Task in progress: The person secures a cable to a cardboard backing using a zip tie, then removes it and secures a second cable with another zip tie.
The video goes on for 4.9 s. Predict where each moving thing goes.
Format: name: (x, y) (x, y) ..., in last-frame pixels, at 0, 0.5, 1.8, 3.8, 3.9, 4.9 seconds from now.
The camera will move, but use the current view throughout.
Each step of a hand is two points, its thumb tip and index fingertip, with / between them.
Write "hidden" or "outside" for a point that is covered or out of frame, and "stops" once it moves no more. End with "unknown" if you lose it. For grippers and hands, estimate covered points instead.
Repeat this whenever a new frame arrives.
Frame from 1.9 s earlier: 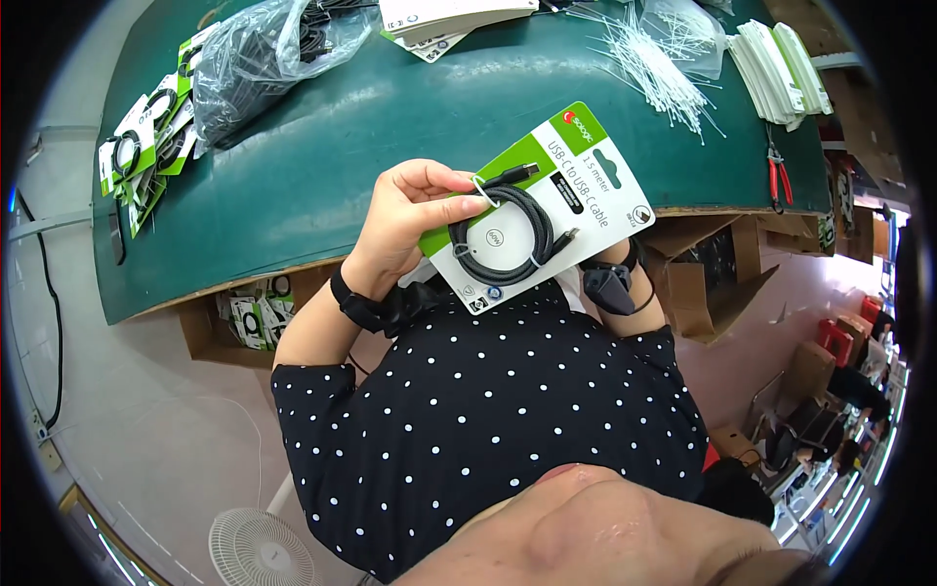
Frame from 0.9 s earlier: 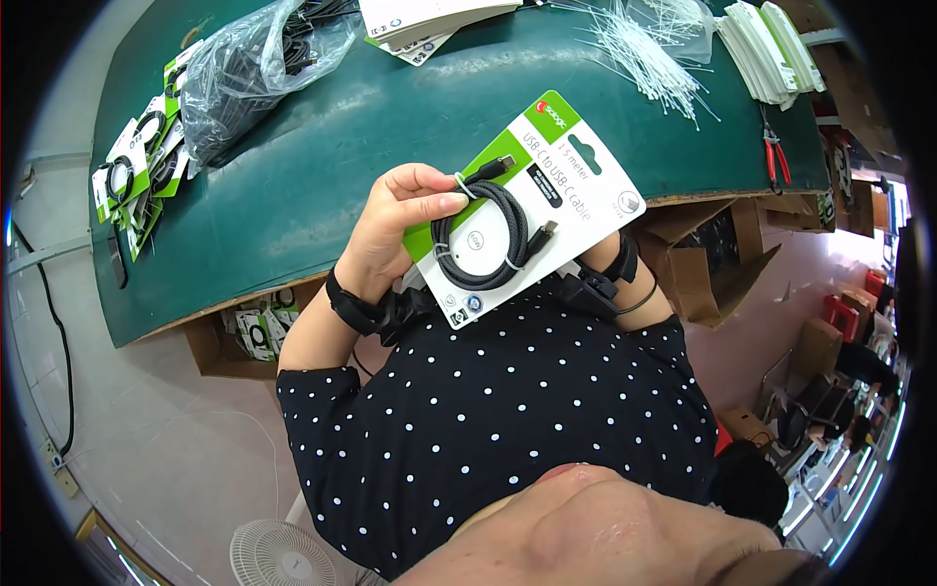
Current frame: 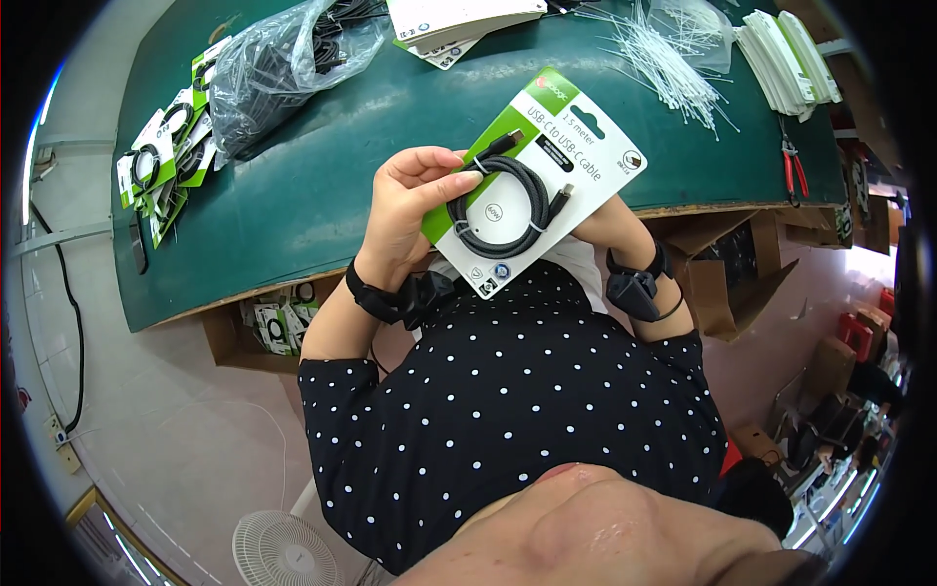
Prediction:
green and white card with coiled black cable: (530, 182) (528, 173) (509, 165) (489, 132) (490, 134) (496, 167)
left hand: (464, 179)/(457, 158) (471, 178)/(461, 160) (467, 170)/(462, 143) (463, 148)/(441, 117) (464, 148)/(442, 118) (487, 176)/(480, 148)
right hand: (528, 219)/(516, 166) (627, 100)/(632, 91) (532, 130)/(520, 116) (520, 123)/(525, 104) (520, 127)/(523, 108) (516, 150)/(504, 135)

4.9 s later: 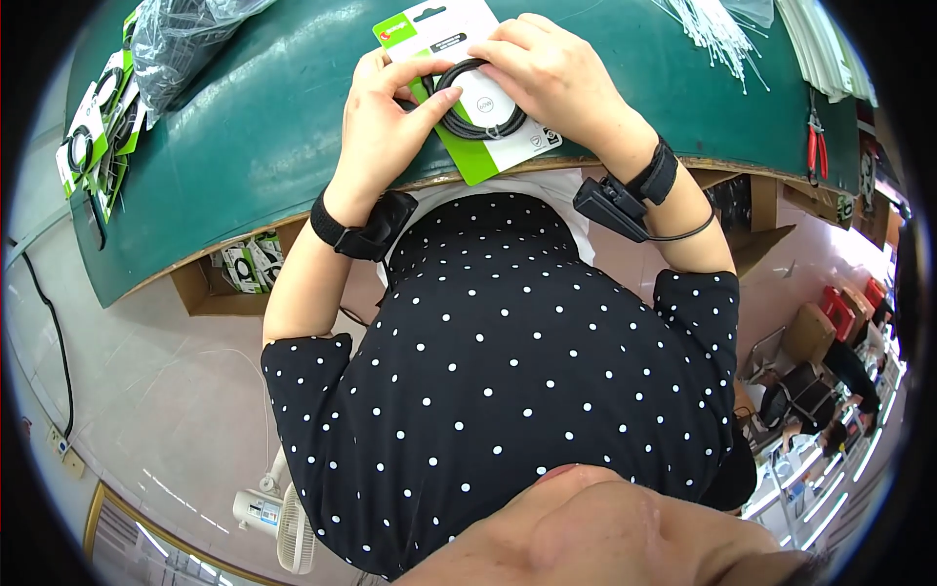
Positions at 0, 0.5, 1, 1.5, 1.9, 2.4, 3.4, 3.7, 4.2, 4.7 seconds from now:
green and white card with coiled black cable: (467, 88) (465, 79) (474, 83) (474, 83) (476, 84) (479, 84) (484, 75) (502, 60) (482, 51) (440, 52)
left hand: (456, 98)/(447, 64) (497, 149)/(497, 128) (487, 141)/(495, 135) (479, 146)/(487, 140) (481, 147)/(486, 141) (482, 148)/(486, 142) (477, 164)/(491, 158) (480, 139)/(464, 111) (478, 145)/(475, 101) (454, 136)/(447, 98)
right hand: (494, 67)/(478, 49) (521, 130)/(512, 116) (524, 132)/(524, 120) (523, 136)/(522, 125) (522, 138)/(519, 126) (519, 98)/(515, 80) (529, 105)/(546, 74) (521, 124)/(510, 104) (517, 126)/(508, 109) outside

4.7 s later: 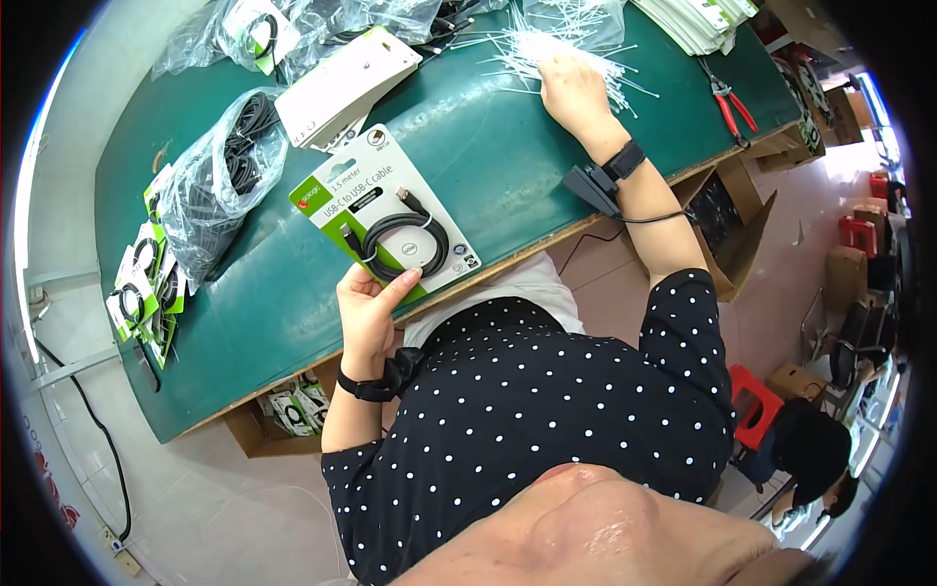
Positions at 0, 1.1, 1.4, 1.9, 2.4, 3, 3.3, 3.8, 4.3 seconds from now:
green and white card with coiled black cable: (385, 217) (359, 222) (340, 272) (418, 407) (414, 406) (365, 226) (351, 208) (460, 287) (454, 285)
white zip tie: hidden (439, 189) (433, 238) (439, 265) hidden hidden hidden (360, 234) hidden
left hand: (414, 275)/(402, 248) (398, 283)/(378, 246) (394, 309)/(371, 273) (420, 374)/(406, 332) (418, 355)/(407, 331) (400, 283)/(387, 254) (387, 265)/(375, 240) (402, 288)/(395, 274) (395, 290)/(389, 275)
right hand: (542, 76)/(543, 70) (469, 203)/(459, 195) (452, 225)/(439, 224) (461, 236)/(445, 237) unknown

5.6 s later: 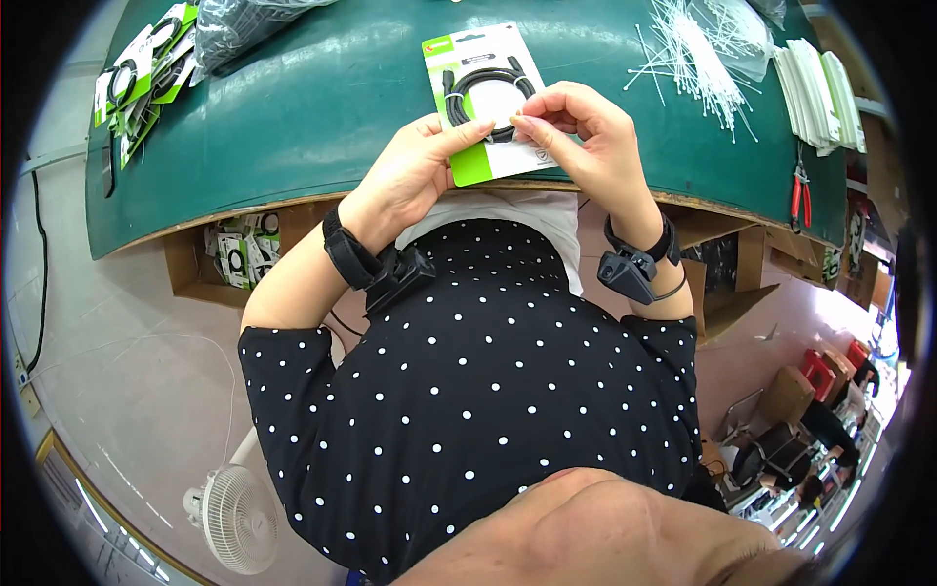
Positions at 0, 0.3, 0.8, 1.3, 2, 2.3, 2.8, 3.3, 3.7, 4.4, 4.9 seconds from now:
green and white card with coiled black cable: (489, 101) (483, 97) (483, 83) (486, 82) (488, 75) (490, 72) stops
white zip tie: (505, 130) (503, 125) (502, 113) (508, 111) (516, 114) (523, 112) (528, 111) (526, 109) (526, 111) (518, 114) (519, 114)
left hand: (483, 121)/(490, 119) (483, 118)/(490, 115) (482, 106)/(491, 106) (486, 104)/(494, 103) (492, 104)/(493, 103) (497, 104)/(497, 98) (500, 106)/(498, 100) (502, 104)/(497, 98) stops

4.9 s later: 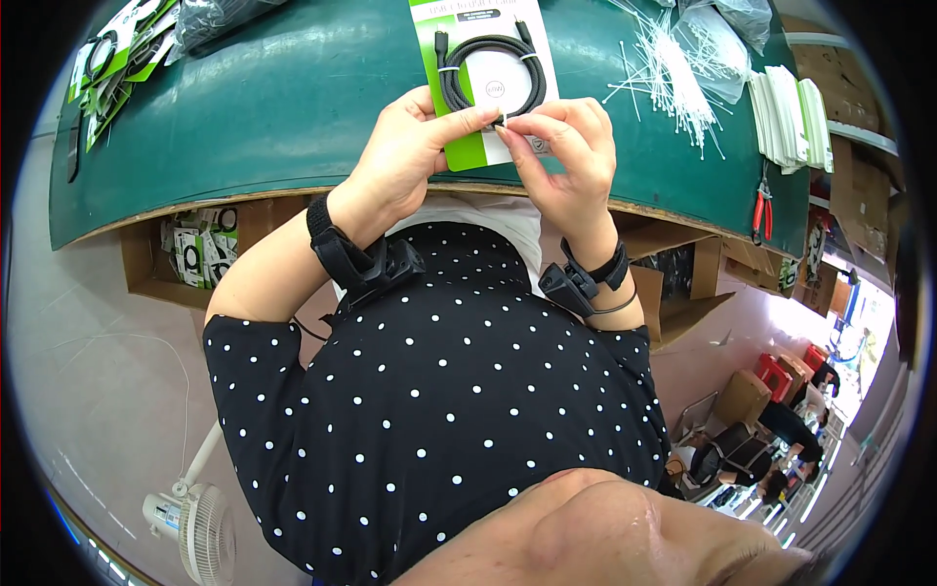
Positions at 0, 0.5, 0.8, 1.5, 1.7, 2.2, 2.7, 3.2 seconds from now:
green and white card with coiled black cable: (486, 73) (491, 68) (492, 72) (468, 66) (439, 51) (434, 58) (369, 68) (185, 29)
white zip tie: (504, 119) (480, 126) (466, 134) (453, 126) (449, 115) (450, 132) (397, 140) hidden
left hand: (490, 108)/(489, 98) (471, 109)/(482, 97) (465, 116)/(481, 103) (442, 112)/(463, 95) (431, 106)/(437, 85) (433, 121)/(430, 98) (365, 107)/(370, 90) (160, 61)/(162, 55)
right hand: (513, 133)/(518, 124) (535, 129)/(541, 104) (509, 144)/(510, 122) (508, 138)/(508, 122) (489, 158)/(484, 137) (493, 102)/(518, 72) (419, 99)/(440, 68) (404, 69)/(413, 41)

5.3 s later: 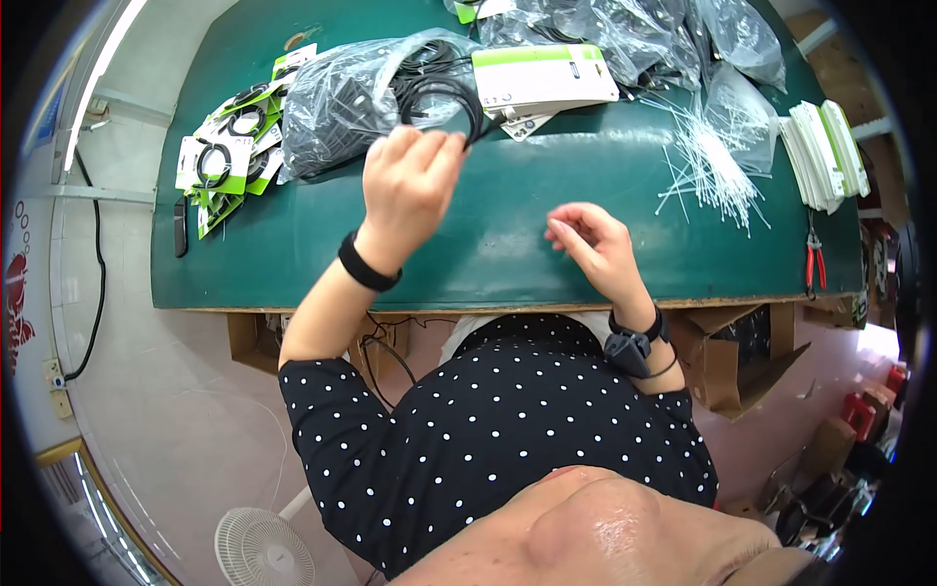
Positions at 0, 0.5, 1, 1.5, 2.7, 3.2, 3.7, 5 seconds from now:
coiled black USB-C cable: (442, 108) (485, 190) (551, 209) (553, 197) (549, 251) (545, 246) (520, 201) (534, 240)
left hand: (459, 154)/(458, 138) (512, 235)/(510, 218) (545, 255)/(539, 239) (483, 186)/(512, 155) (547, 280)/(553, 215) (542, 275)/(547, 211) (485, 194)/(487, 164) (516, 217)/(531, 210)
right hand: (556, 226)/(550, 219) (543, 215)/(535, 204) (582, 193)/(575, 199) (609, 186)/(567, 179) (623, 194)/(558, 198) (620, 180)/(556, 192) (579, 183)/(534, 167) (551, 221)/(534, 202)

